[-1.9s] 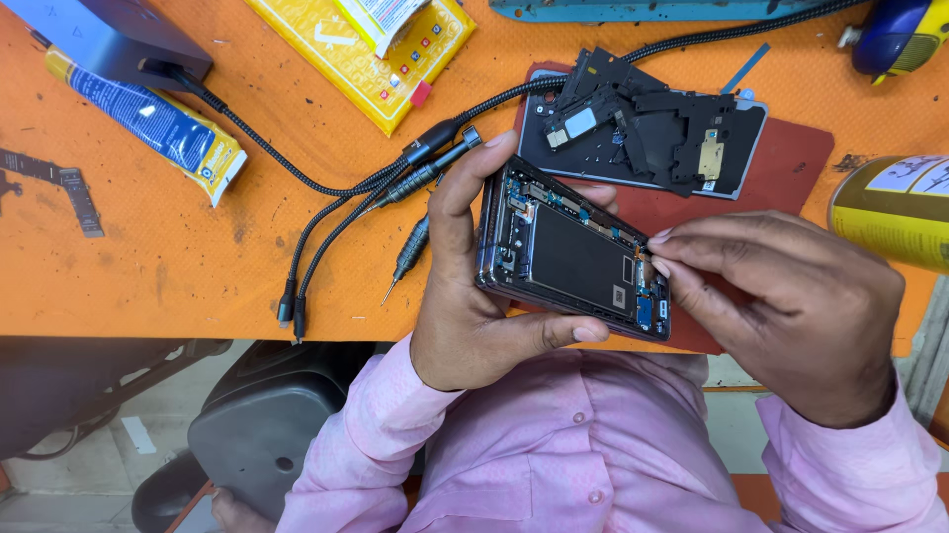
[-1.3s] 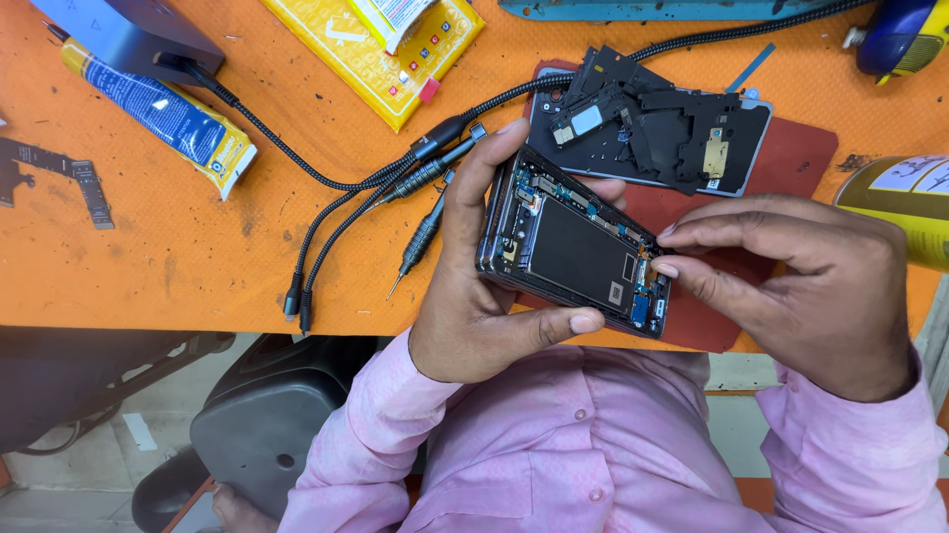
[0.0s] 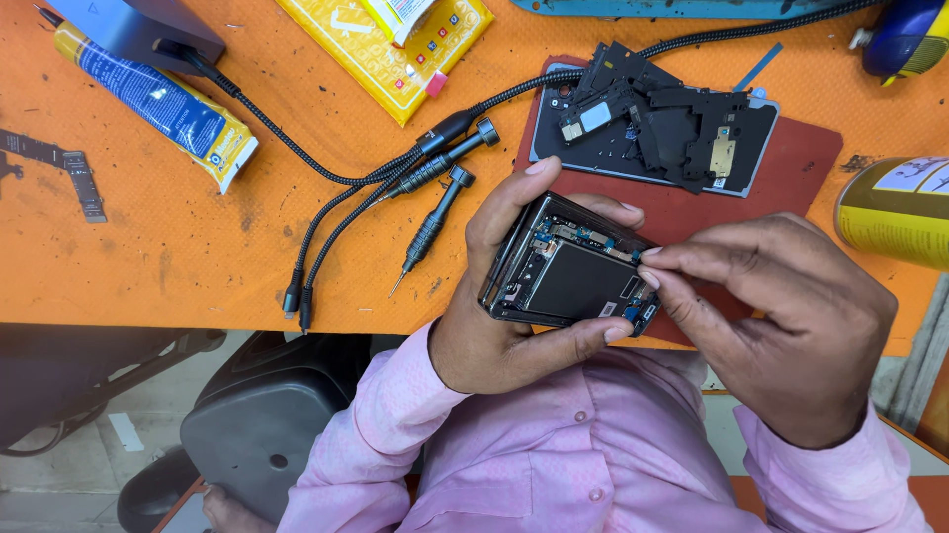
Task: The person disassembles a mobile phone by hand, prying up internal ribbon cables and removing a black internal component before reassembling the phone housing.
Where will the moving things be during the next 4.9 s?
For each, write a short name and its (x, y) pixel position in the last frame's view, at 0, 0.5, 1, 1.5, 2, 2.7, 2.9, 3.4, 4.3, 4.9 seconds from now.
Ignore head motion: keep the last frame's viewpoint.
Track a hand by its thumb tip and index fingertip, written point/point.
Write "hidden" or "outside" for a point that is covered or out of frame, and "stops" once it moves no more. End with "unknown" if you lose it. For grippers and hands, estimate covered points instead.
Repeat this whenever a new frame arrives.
left hand: (622, 333)/(538, 175) (620, 304)/(536, 155) (611, 312)/(554, 198) (608, 314)/(554, 218) (602, 304)/(547, 202) (604, 303)/(537, 184) (605, 304)/(532, 186) (615, 313)/(538, 194) stops
right hand: (660, 270)/(669, 247) (692, 267)/(704, 225) (667, 292)/(663, 239) (666, 293)/(659, 241) (665, 296)/(657, 248) (650, 302)/(659, 231) (655, 289)/(677, 230) (643, 278)/(659, 258) (642, 275)/(652, 249) (641, 283)/(659, 260)

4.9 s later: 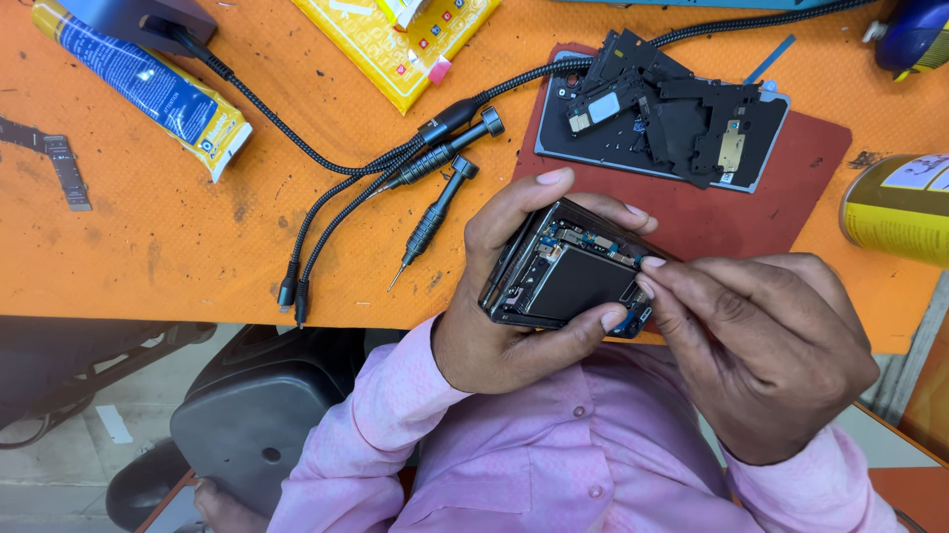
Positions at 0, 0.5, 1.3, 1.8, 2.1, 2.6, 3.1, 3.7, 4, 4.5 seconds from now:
opened black foldable phone: (578, 274) (573, 271) (580, 272) (575, 272) (570, 272) (562, 270) (569, 276) (570, 273) (568, 272) (549, 406)
left hand: (619, 311)/(552, 193) (618, 307)/(553, 191) (619, 308)/(556, 194) (615, 307)/(552, 188) (614, 313)/(549, 194) (613, 318)/(548, 187) (613, 319)/(556, 192) (611, 320)/(552, 191) (610, 315)/(546, 186) (641, 443)/(592, 314)
right hand: (649, 282)/(669, 259) (649, 275)/(672, 253) (646, 322)/(645, 310) (657, 267)/(682, 247) (614, 250)/(626, 230) (613, 252)/(620, 233) (615, 259)/(632, 226) (626, 280)/(632, 268) (652, 294)/(657, 267) (751, 382)/(715, 320)

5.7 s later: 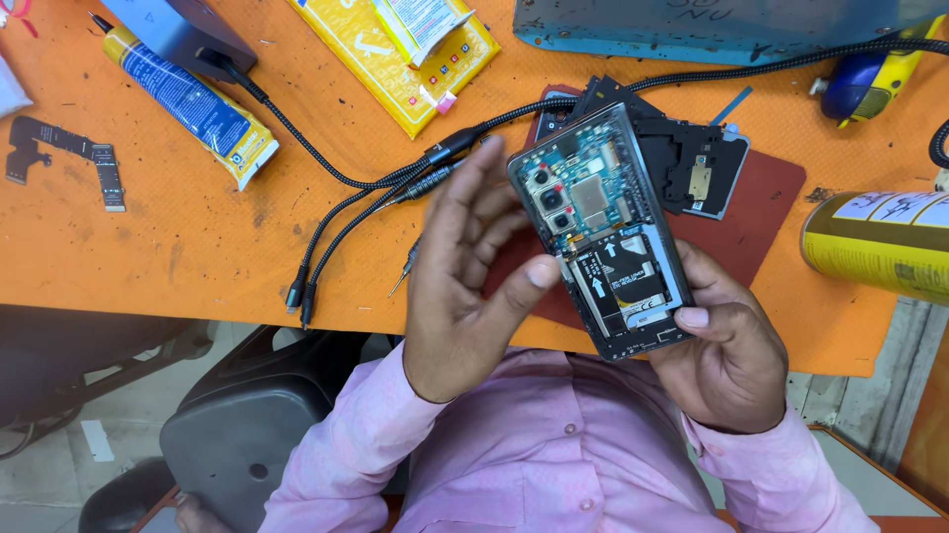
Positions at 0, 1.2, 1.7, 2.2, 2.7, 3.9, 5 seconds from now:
opened black foldable phone: (601, 234) (614, 211) (612, 211) (611, 246) (577, 270) (571, 263) (593, 271)
left hand: (553, 269)/(501, 160) (601, 278)/(593, 224) (598, 277)/(593, 221) (585, 262)/(588, 202) (561, 280)/(567, 229) (571, 257)/(599, 217) (590, 275)/(608, 229)
right hand: (695, 316)/(632, 239) (626, 250)/(658, 196) (624, 245)/(672, 184) (663, 242)/(689, 236) (632, 269)/(625, 254) (620, 275)/(613, 259) (635, 277)/(632, 270)

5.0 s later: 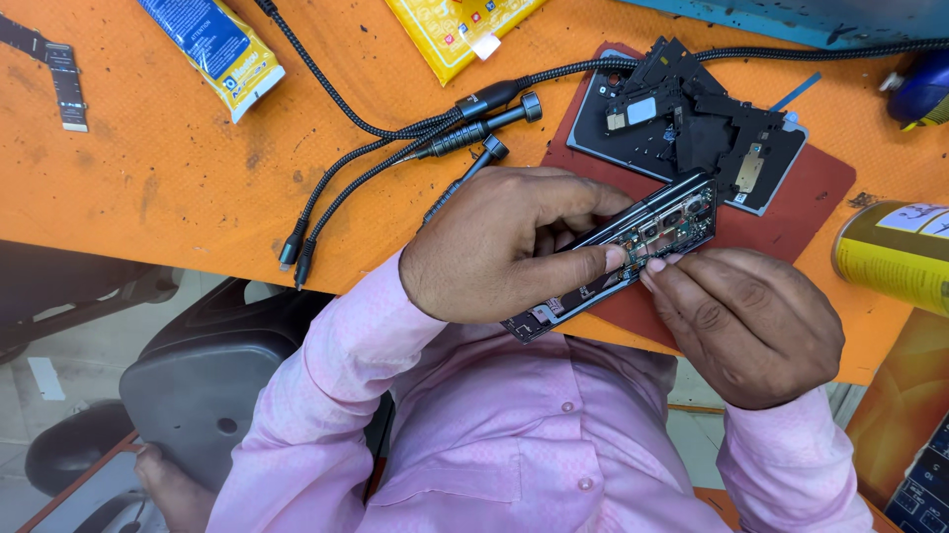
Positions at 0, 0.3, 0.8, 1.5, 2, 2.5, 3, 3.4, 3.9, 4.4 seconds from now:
left hand: (618, 263)/(641, 212) (608, 266)/(626, 219) (610, 269)/(627, 216) (606, 268)/(623, 214) (609, 272)/(633, 223) (607, 274)/(630, 227) (605, 275)/(627, 222) (605, 278)/(632, 217) (606, 281)/(633, 225) (603, 277)/(626, 220)
right hand: (656, 268)/(659, 261) (634, 278)/(650, 263) (651, 277)/(681, 264) (636, 284)/(655, 270) (625, 316)/(635, 291) (638, 302)/(640, 290) (657, 296)/(644, 282) (665, 305)/(638, 284) (669, 295)/(637, 275) (664, 308)/(637, 268)

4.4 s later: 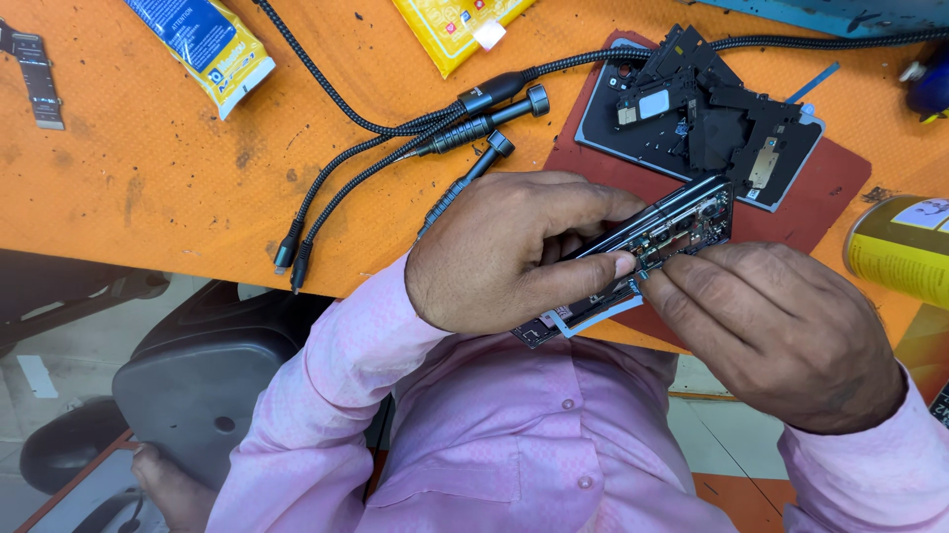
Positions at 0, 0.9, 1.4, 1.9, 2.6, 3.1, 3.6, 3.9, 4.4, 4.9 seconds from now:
opened black foldable phone: (627, 262) (627, 260) (645, 229) (647, 224) (640, 224) (640, 220) (643, 215) (658, 205) (659, 262) (667, 247)
left hand: (623, 274)/(646, 215) (625, 271)/(644, 211) (611, 250)/(631, 184) (618, 256)/(634, 185) (615, 257)/(633, 191) (614, 244)/(624, 172) (608, 236)/(621, 171) (608, 212)/(623, 145) (655, 251)/(691, 203) (672, 237)/(666, 211)
right hand: (682, 305)/(655, 265) (673, 300)/(667, 280) (630, 261)/(685, 222) (641, 249)/(671, 234) (640, 250)/(667, 230) (633, 278)/(663, 280) (686, 275)/(719, 274) (764, 282)/(807, 270) (811, 299)/(854, 290) (779, 287)/(789, 263)

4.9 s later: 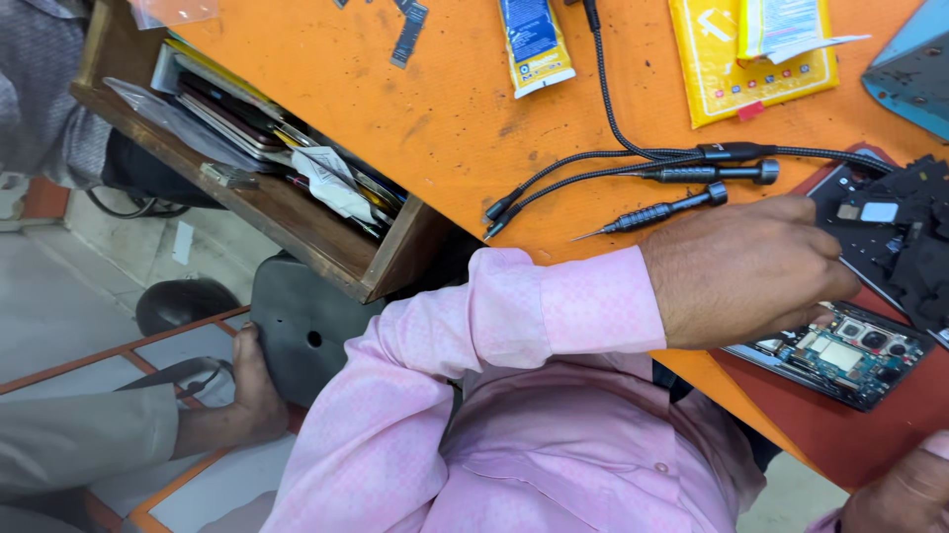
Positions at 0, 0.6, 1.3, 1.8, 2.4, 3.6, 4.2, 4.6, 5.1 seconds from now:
opened black foldable phone: (813, 338) (767, 318) stops
black flex ribbon cable: (403, 7) (403, 7) (371, 17) (389, 17) (373, 16) (825, 317) (762, 395) (769, 451) (753, 394)
left hand: (822, 329)/(821, 305) (349, 33)/outside (374, 43)/(339, 6) (383, 49)/outside (372, 46)/(345, 9) (734, 323)/(771, 307) (755, 409)/(795, 427) (747, 445)/(768, 427) (714, 382)/(713, 358)
right hand: (914, 431)/(933, 412) (921, 431)/(927, 409) (923, 439)/(911, 413) (933, 430)/(914, 412) (916, 436)/(895, 418) (870, 458)/(895, 444) (809, 464)/(780, 382) (717, 454)/(759, 409) (733, 439)/(766, 401)

